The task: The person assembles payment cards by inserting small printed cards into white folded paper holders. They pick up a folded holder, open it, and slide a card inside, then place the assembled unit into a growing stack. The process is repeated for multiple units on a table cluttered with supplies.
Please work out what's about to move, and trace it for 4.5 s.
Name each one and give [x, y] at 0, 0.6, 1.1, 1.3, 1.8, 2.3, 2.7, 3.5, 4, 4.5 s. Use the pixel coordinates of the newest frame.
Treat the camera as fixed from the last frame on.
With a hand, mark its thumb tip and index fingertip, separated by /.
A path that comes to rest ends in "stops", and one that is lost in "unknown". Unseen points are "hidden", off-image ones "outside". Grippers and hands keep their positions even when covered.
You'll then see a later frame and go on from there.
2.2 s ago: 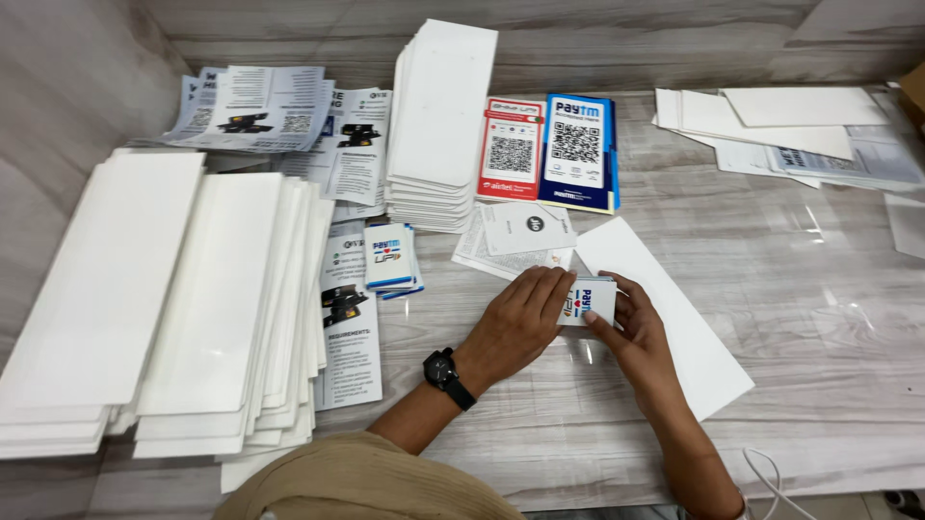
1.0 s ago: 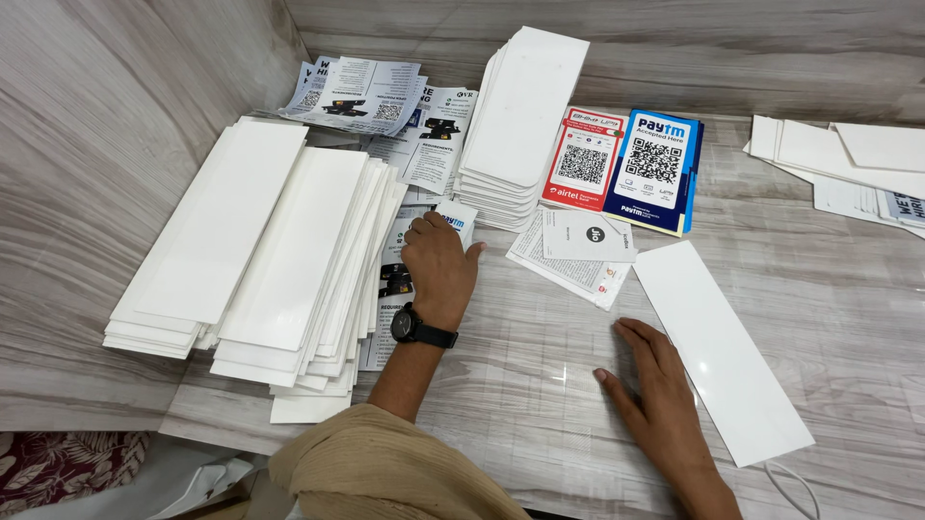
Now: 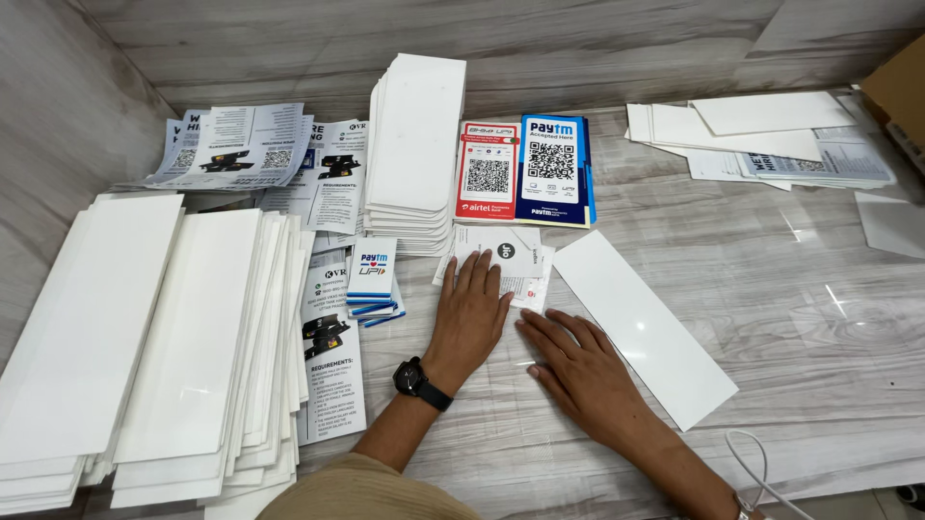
long white holder sheet: [643, 326] [638, 322] [675, 279] [675, 262] [677, 255] [679, 208] stops
white holder sheets: [770, 113] [770, 113] [770, 113] [770, 113] [770, 113] [770, 113] [777, 82] [777, 123] [771, 199] [781, 205]
white holder sheets: hidden hidden hidden hidden hidden hidden hidden [696, 161] [740, 178] [736, 179]
long white holder sheet: hidden hidden hidden hidden hidden hidden hidden [806, 124] [766, 113] [766, 113]
left hand: [510, 294]/[495, 267] [506, 298]/[490, 265] [507, 295]/[493, 264] [506, 296]/[494, 264] [586, 316]/[574, 279] [621, 314]/[611, 268] stops
right hand: [532, 368]/[526, 322] [560, 325]/[593, 276] [629, 265]/[659, 236] [629, 240]/[661, 217] [642, 199]/[670, 195] [662, 151]/[712, 113] [668, 132]/[700, 103] [673, 176]/[697, 153] [708, 228]/[755, 220] [707, 243]/[764, 217]

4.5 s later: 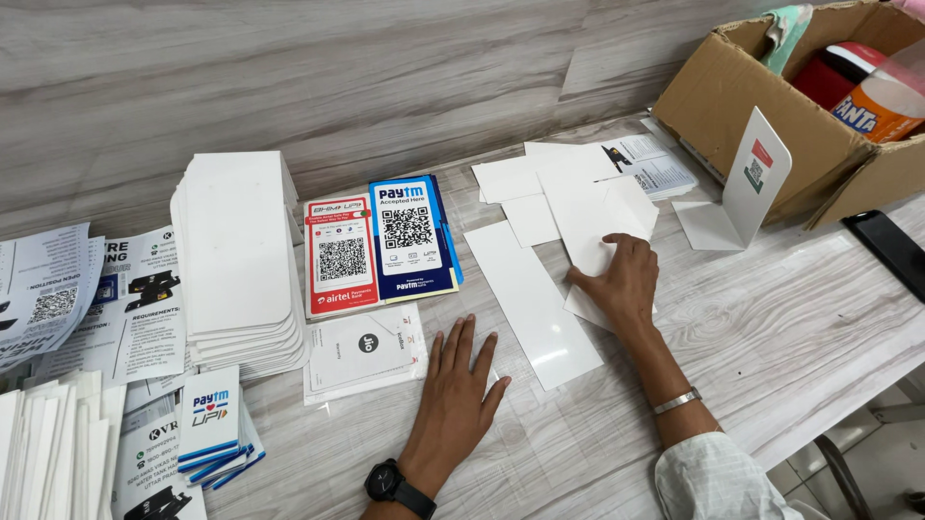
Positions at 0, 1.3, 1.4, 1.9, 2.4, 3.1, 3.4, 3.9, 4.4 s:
white holder sheets: [614, 246] [454, 344] [455, 345] [457, 344] [465, 349] [462, 357] [449, 351] [411, 342] [427, 339]
white holder sheets: [578, 212] [609, 254] [610, 257] [608, 259] [566, 296] [487, 348] [478, 348] [443, 327] [438, 334]
left hand: [508, 377]/[491, 335] [470, 355]/[471, 363] [472, 356]/[475, 369] [476, 354]/[477, 365] [480, 355]/[479, 364] [480, 357]/[478, 372] [464, 356]/[467, 366] [469, 367]/[462, 355] [494, 381]/[483, 374]
right hand: [572, 275]/[610, 240] [578, 275]/[614, 242] [579, 276]/[609, 236] [580, 269]/[617, 247] [571, 264]/[584, 243] [491, 325]/[484, 302] [470, 366]/[472, 293] [487, 406]/[475, 287] [479, 403]/[473, 289]

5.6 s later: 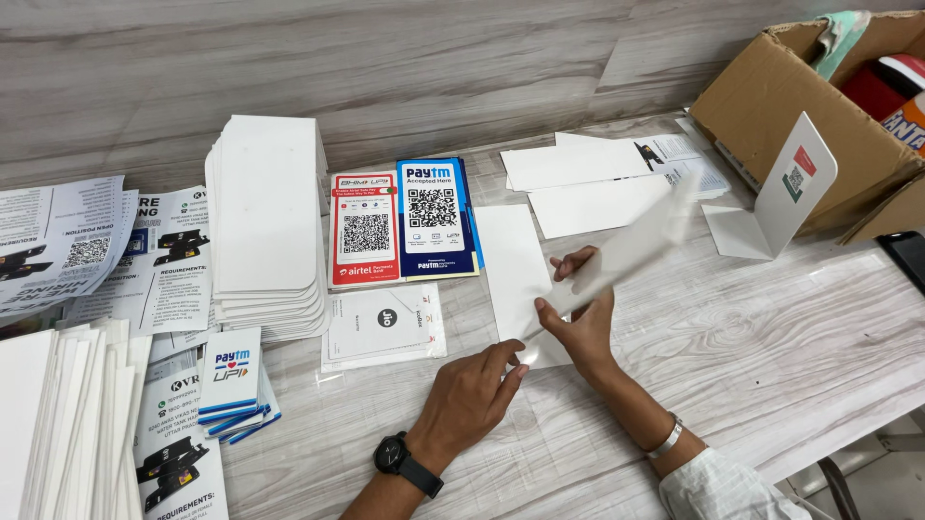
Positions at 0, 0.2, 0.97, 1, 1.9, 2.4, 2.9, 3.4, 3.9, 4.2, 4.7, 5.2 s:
white holder sheets: [607, 263] [644, 256] [605, 249] [606, 249] [551, 259] [493, 261] [479, 265] [485, 264] [483, 280] [487, 277] [495, 270] [493, 280]
white holder sheets: [607, 263] [644, 256] [605, 249] [606, 249] [551, 259] [493, 261] [479, 265] [485, 264] [484, 280] [488, 277] [495, 270] [493, 280]
left hand: [523, 369]/[517, 351] [523, 368]/[517, 351] [523, 370]/[517, 353] [523, 370]/[517, 353] [525, 371]/[514, 353] [523, 368]/[506, 365] [515, 362]/[504, 359] [516, 361]/[505, 355] [535, 377]/[513, 350] [521, 368]/[509, 348] [496, 347]/[489, 346] [498, 333]/[437, 283]
right hand: [534, 302]/[569, 253] [537, 295]/[574, 257] [519, 301]/[557, 256] [519, 302]/[557, 256] [503, 328]/[538, 267] [496, 336]/[525, 262] [494, 336]/[523, 265] [494, 334]/[523, 264] [517, 295]/[511, 278] [526, 285]/[513, 278] [527, 289]/[521, 278] [503, 337]/[498, 287]

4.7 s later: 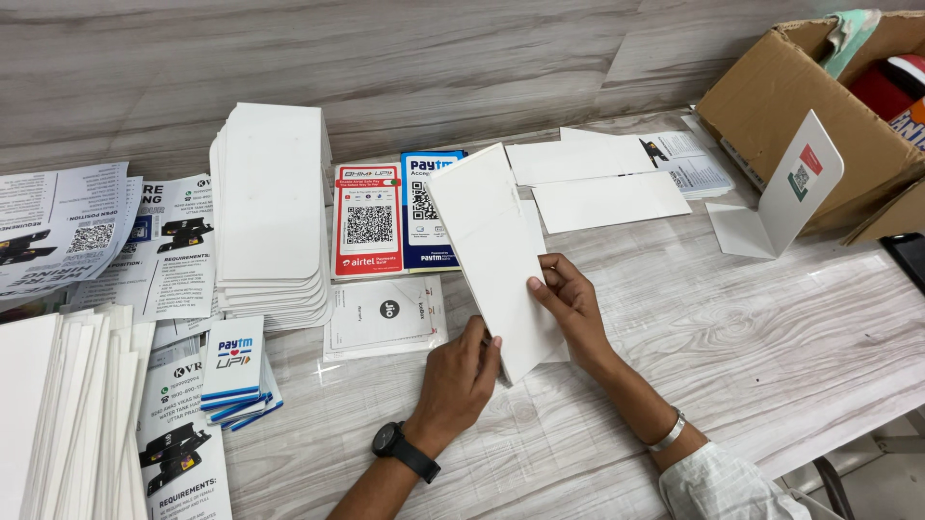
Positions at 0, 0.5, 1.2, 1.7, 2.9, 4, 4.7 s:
long white holder sheet: [536, 241] [536, 241] [536, 241] [536, 241] [533, 272] [554, 235] [577, 252]
white holder sheets: [499, 263] [496, 272] [469, 260] [157, 374] outside stops
white holder sheets: [499, 263] [496, 273] [469, 266] [142, 394] hidden hidden hidden
left hand: [498, 339]/[491, 338] [501, 325]/[441, 275] [492, 350]/[441, 269] [213, 458]/[100, 389] [474, 366]/[459, 325] [465, 364]/[452, 327] [462, 360]/[447, 331]
right hand: [529, 282]/[524, 271] [505, 329]/[501, 281] [498, 319]/[485, 294] [487, 342]/[469, 316] [498, 317]/[537, 253] [563, 269]/[580, 260] [597, 255]/[598, 246]

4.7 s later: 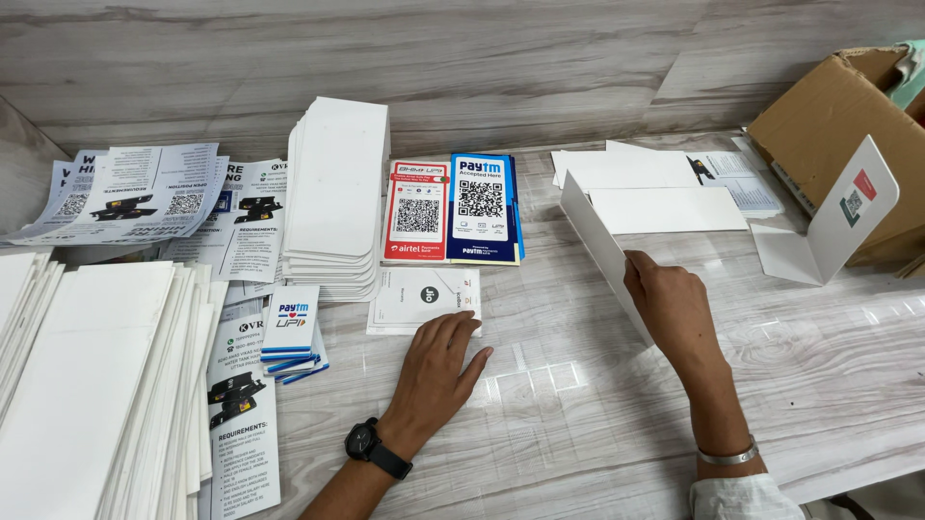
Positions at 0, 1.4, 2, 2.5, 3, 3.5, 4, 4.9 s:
long white holder sheet: [607, 257] [471, 322] [473, 330] [476, 333] [478, 344] [482, 340] stops
long white holder sheet: [669, 209] [667, 205] [671, 221] [604, 275] [586, 265] [563, 274] [561, 273] [569, 272]
left hand: [487, 351]/[475, 322] [461, 329]/[466, 327] [462, 330]/[465, 330] [463, 331]/[464, 336] [464, 339]/[465, 342] [467, 345]/[467, 343] [473, 344]/[468, 342] [482, 358]/[474, 331]
right hand: [628, 264]/[629, 255] [589, 199]/[604, 193] [592, 202]/[625, 183] [548, 276]/[558, 250] [562, 249]/[615, 211] [586, 232]/[616, 212] [586, 232]/[602, 206] [606, 228]/[623, 212]

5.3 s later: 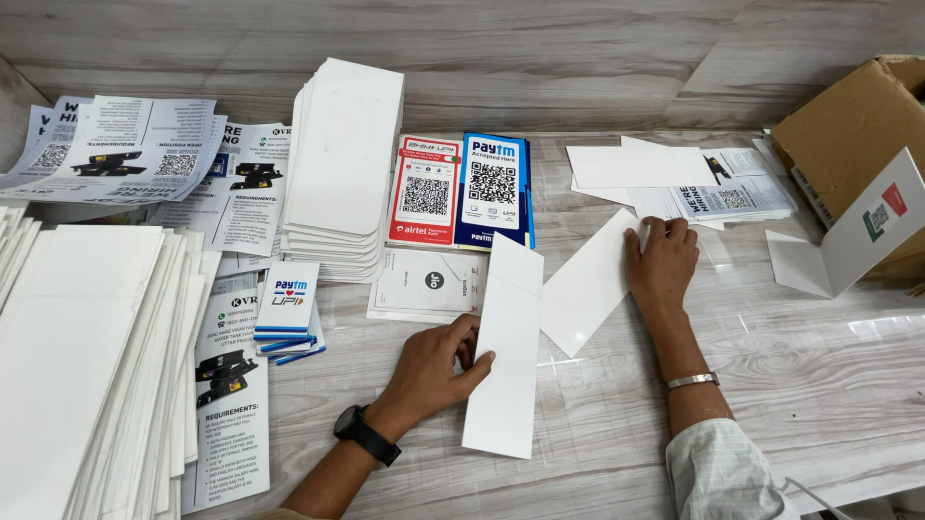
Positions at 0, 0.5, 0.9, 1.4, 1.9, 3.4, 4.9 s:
long white holder sheet: [588, 282] [565, 304] [560, 312] [557, 327] [559, 332] [561, 332] [553, 325]
left hand: [491, 358]/[485, 327] [490, 359]/[482, 331] [489, 357]/[481, 330] [490, 358]/[480, 332] [490, 352]/[481, 328] [490, 349]/[481, 332] [482, 340]/[476, 321]
right hand: [629, 233]/[648, 223] [602, 233]/[612, 223] [591, 231]/[593, 226] [574, 236]/[578, 234] [572, 236]/[574, 233] [558, 246]/[564, 238] [555, 292]/[551, 241]

